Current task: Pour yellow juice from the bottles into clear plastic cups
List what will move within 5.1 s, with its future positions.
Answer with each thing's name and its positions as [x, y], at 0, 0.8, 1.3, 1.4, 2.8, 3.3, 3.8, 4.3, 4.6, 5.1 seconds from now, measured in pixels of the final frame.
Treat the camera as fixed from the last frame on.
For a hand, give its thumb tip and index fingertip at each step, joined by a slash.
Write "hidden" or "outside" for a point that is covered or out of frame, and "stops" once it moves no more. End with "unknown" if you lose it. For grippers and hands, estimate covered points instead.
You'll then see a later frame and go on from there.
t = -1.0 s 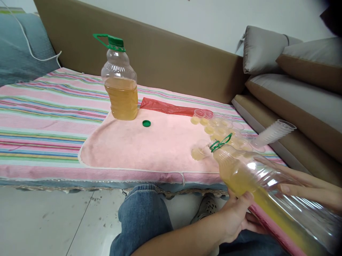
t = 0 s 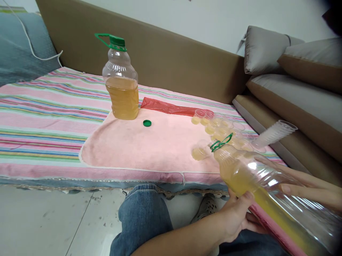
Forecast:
large uncapped juice bottle with green handle: [271, 198] [268, 189] [247, 187] [229, 179] [122, 108] stops
clear plastic cup: [200, 151] [200, 151] [200, 151] [200, 151] [200, 151] [200, 151] [201, 149] [201, 129] [200, 124] [201, 122]
left hand: [249, 193]/[256, 190] [250, 183]/[243, 173] [242, 192]/[226, 158] [223, 185]/[212, 150] [116, 137]/[107, 125] [192, 156]/[188, 140] [204, 154]/[195, 138] [205, 132]/[197, 119] [204, 128]/[198, 117] [205, 126]/[198, 118]

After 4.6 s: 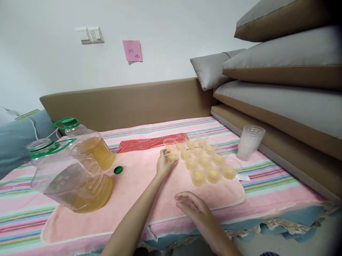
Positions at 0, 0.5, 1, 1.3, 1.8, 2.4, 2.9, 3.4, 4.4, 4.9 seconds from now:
large uncapped juice bottle with green handle: [72, 179] [72, 179] [72, 179] [72, 179] [72, 179] [72, 179] [72, 179] [72, 179] [72, 179] [74, 186]
clear plastic cup: hidden hidden hidden hidden hidden [250, 134] [256, 119] [177, 168] [163, 191] [162, 191]
left hand: [176, 160]/[167, 150] [177, 158]/[168, 151] [178, 158]/[168, 149] [169, 162]/[166, 158] [153, 182]/[156, 189] [156, 184]/[159, 184] [153, 181]/[156, 180] [130, 181]/[137, 181] [83, 203]/[93, 200] [14, 225]/[26, 215]
right hand: [177, 201]/[176, 199] [177, 203]/[176, 202] [177, 204]/[176, 203] [182, 198]/[180, 195] [258, 136]/[263, 132] [246, 131]/[257, 111] [252, 116]/[269, 88] [173, 174]/[171, 132] [136, 194]/[140, 155] [73, 206]/[100, 160]

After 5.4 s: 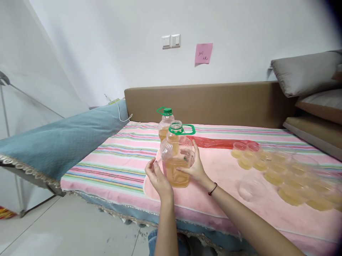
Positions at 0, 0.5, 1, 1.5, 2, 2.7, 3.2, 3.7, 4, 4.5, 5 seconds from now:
large uncapped juice bottle with green handle: [177, 156] [250, 181] outside outside outside outside outside outside outside outside outside
left hand: [154, 163]/[154, 160] [217, 178]/[214, 170] outside/[341, 220] outside outside outside [330, 250]/outside [325, 248]/outside [324, 247]/outside [323, 246]/outside [321, 246]/outside
right hand: [176, 169]/[194, 139] [279, 216]/[275, 152] outside outside outside outside outside outside outside outside outside

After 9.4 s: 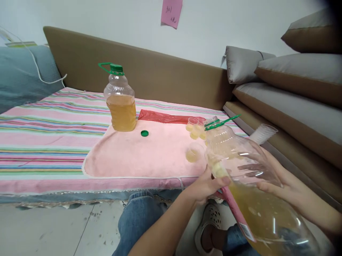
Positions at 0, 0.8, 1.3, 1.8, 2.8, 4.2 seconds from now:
large uncapped juice bottle with green handle: [252, 188] [156, 136] [130, 131] [123, 129] [119, 124] [119, 124]
clear plastic cup: [193, 154] [193, 154] [193, 154] [194, 151] [196, 148] [201, 138]
left hand: [233, 179]/[225, 160] [111, 150]/[116, 145] [105, 151]/[106, 152] [134, 148]/[112, 141] [201, 150]/[192, 137] [208, 140]/[195, 129]
right hand: [252, 179]/[251, 144] [153, 146]/[172, 116] [122, 140]/[142, 113] [172, 156]/[176, 156] [224, 171]/[231, 171] [227, 172]/[233, 171]

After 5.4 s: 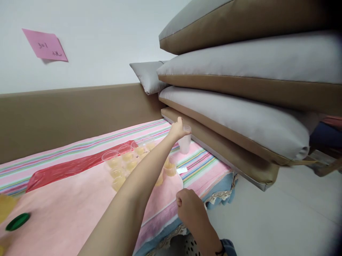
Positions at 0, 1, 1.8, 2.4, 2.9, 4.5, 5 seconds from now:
clear plastic cup: [185, 134] [175, 125] [90, 224] [90, 232] stops
left hand: [191, 133]/[184, 120] [181, 132]/[172, 111] [82, 246]/[87, 203] [48, 242]/[54, 219] unknown
right hand: [187, 210]/[183, 209] [183, 215]/[179, 216] outside outside outside outside outside

